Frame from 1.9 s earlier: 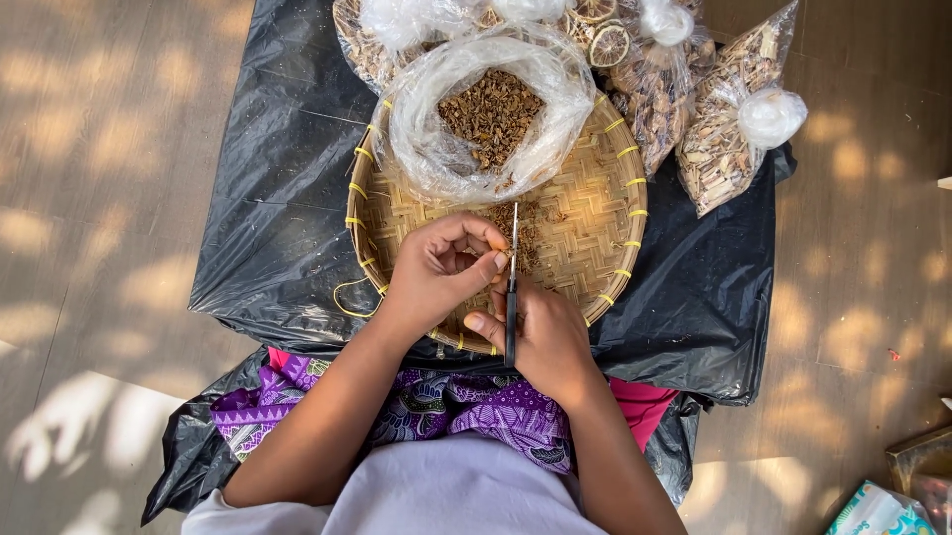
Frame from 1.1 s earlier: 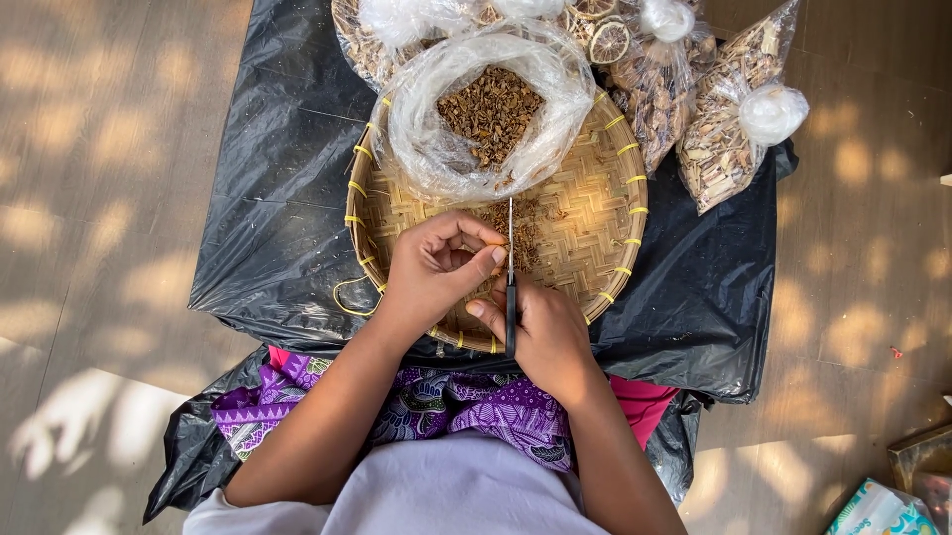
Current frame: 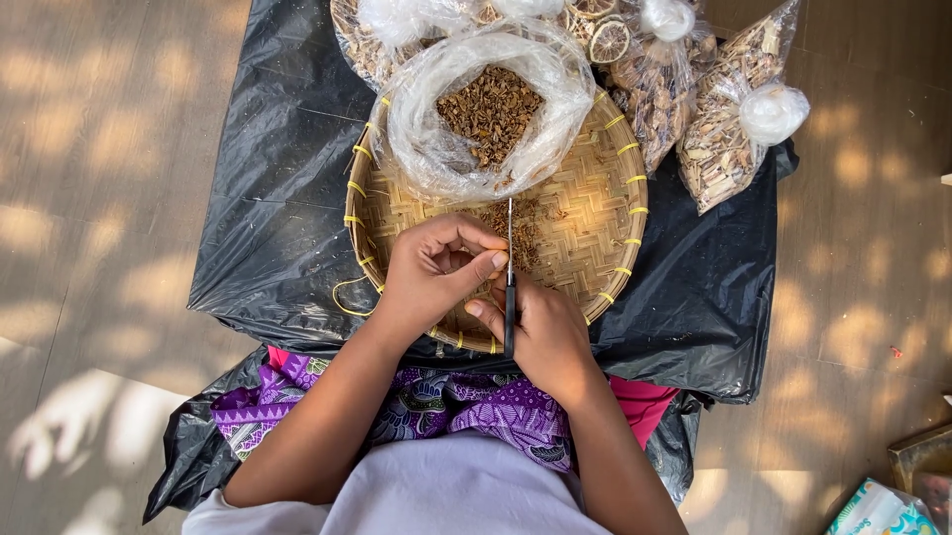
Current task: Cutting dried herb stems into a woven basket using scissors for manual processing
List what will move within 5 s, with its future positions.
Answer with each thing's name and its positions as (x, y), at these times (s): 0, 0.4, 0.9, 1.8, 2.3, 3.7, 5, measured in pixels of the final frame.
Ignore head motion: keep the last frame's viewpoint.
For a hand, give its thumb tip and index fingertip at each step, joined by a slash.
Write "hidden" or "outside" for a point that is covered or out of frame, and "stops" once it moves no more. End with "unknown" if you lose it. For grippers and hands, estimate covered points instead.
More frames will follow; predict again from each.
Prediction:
small dried herb piece: (506, 253) (507, 261) (506, 254) (503, 251) (501, 249) (491, 235) hidden
left hand: (498, 257)/(499, 246) (501, 269)/(500, 260) (496, 258)/(498, 254) (498, 253)/(498, 249) (495, 250)/(493, 241) (484, 236)/(485, 225) (456, 106)/(478, 76)

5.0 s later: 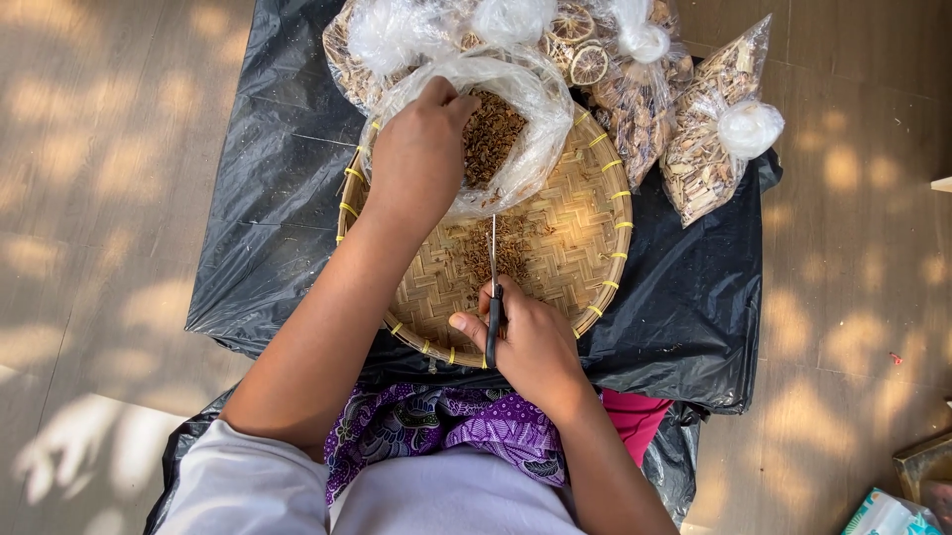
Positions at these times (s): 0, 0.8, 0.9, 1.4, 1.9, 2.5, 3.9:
small dried herb piece: hidden hidden hidden (473, 163) (488, 225) (493, 271) (496, 269)
left hand: (447, 128)/(467, 100) (454, 125)/(459, 123) (459, 136)/(464, 127) (460, 171)/(463, 157) (482, 228)/(482, 227) (489, 270)/(486, 277) (490, 269)/(484, 273)

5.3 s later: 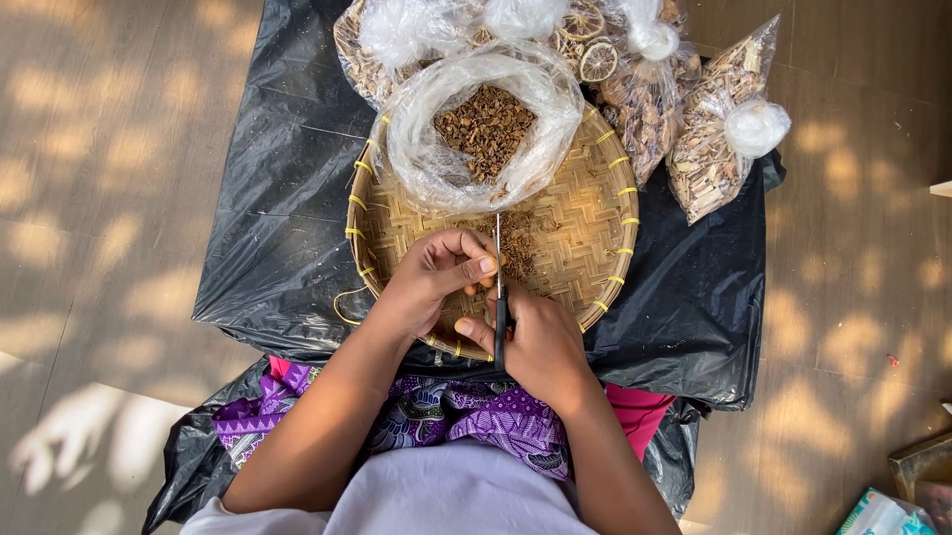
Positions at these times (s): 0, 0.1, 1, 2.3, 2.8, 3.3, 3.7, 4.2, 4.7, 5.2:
small dried herb piece: hidden hidden hidden hidden (491, 229) (495, 256) (509, 263) stops
left hand: (494, 264)/(486, 269) (495, 263)/(487, 268) (491, 259)/(488, 253) (452, 145)/(450, 147) (481, 231)/(484, 241) (491, 253)/(488, 262) (513, 272)/(507, 276) (509, 267)/(503, 274) stops

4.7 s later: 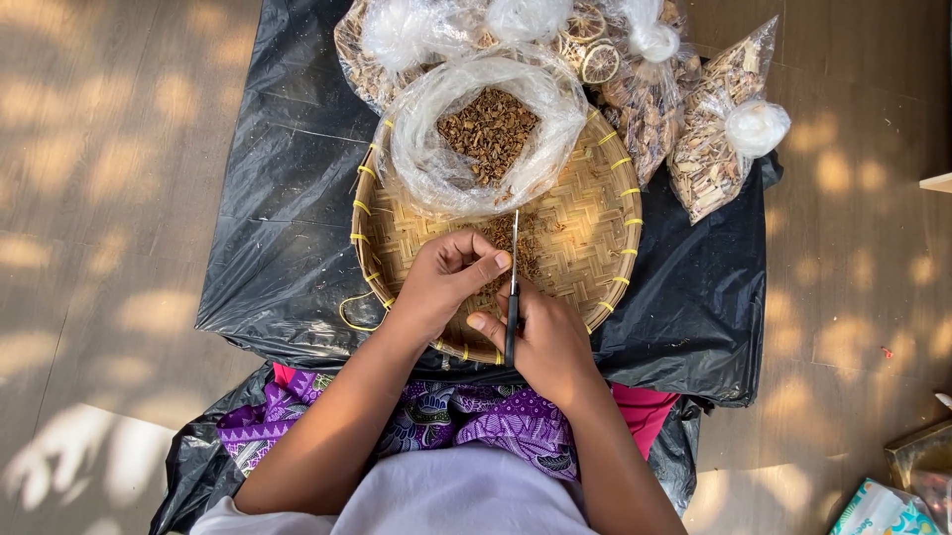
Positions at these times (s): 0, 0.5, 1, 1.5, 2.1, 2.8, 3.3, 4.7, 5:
black-handled scissors: (513, 288) (513, 288) (510, 288) (510, 288) (515, 288) (514, 285) (513, 288) (582, 273) (581, 273)
left hand: (508, 262)/(502, 269) (513, 265)/(505, 274) (510, 264)/(503, 269) (510, 260)/(502, 264) (504, 258)/(496, 265) (502, 247)/(496, 256) (502, 249)/(492, 258) (475, 254)/(506, 254) (472, 260)/(510, 255)
right hand: (481, 316)/(511, 322) (480, 313)/(510, 323) (476, 316)/(508, 322) (476, 314)/(506, 322) (485, 318)/(508, 327) (480, 314)/(503, 327) (482, 316)/(505, 331) (542, 301)/(559, 292) (540, 300)/(558, 289)

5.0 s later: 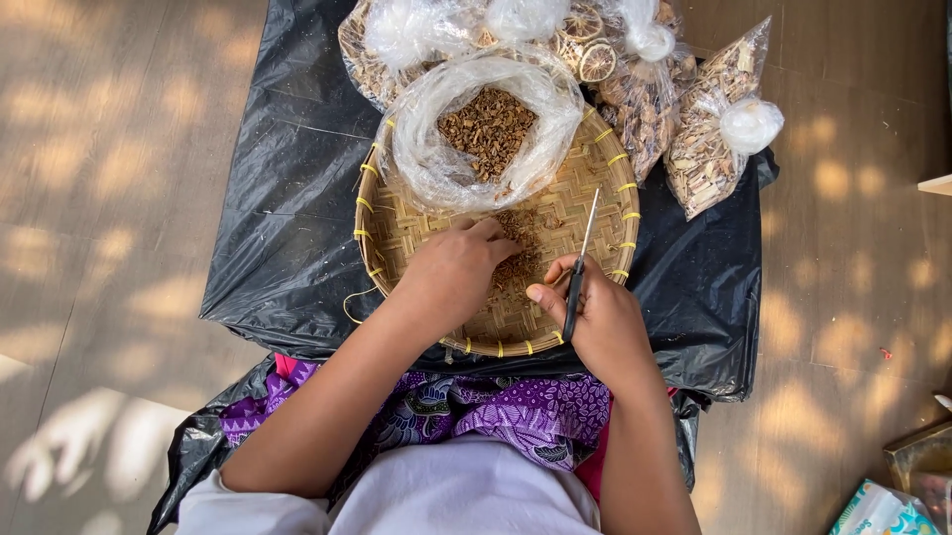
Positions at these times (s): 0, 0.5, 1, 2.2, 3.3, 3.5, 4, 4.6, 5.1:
black-handled scissors: (579, 267) (543, 267) (551, 249) (546, 244) (553, 227) (556, 230) (517, 267) (512, 271) (509, 273)
small dried herb piece: hidden hidden hidden hidden (461, 133) (478, 142) (504, 219) (506, 238) (506, 244)
left hand: (471, 254)/(509, 250) (458, 247)/(500, 238) (482, 252)/(506, 239) (449, 143)/(464, 132) (453, 152)/(466, 127) (472, 152)/(479, 128) (498, 220)/(504, 214) (501, 238)/(502, 234) (504, 244)/(502, 236)
right hand: (538, 294)/(556, 284) (527, 295)/(535, 280) (521, 273)/(531, 246) (509, 256)/(526, 242) (507, 245)/(522, 233) (508, 246)/(524, 232) (480, 290)/(510, 265) (477, 294)/(511, 303) (469, 292)/(499, 311)

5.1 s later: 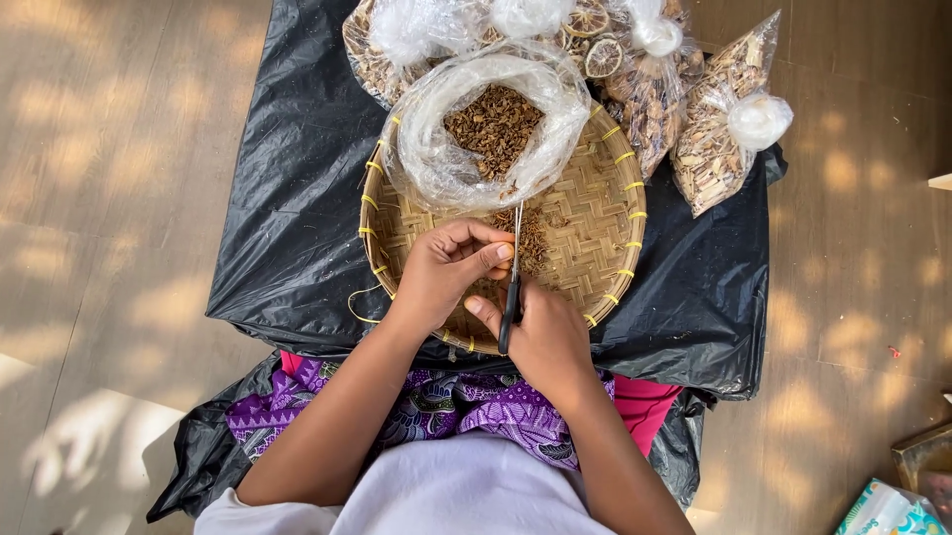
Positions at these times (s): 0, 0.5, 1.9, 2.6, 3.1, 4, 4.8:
left hand: (509, 249)/(507, 240) (503, 243)/(503, 235) (505, 250)/(503, 242) (503, 244)/(503, 234) (501, 244)/(500, 236) (502, 240)/(497, 222) (508, 246)/(505, 237)

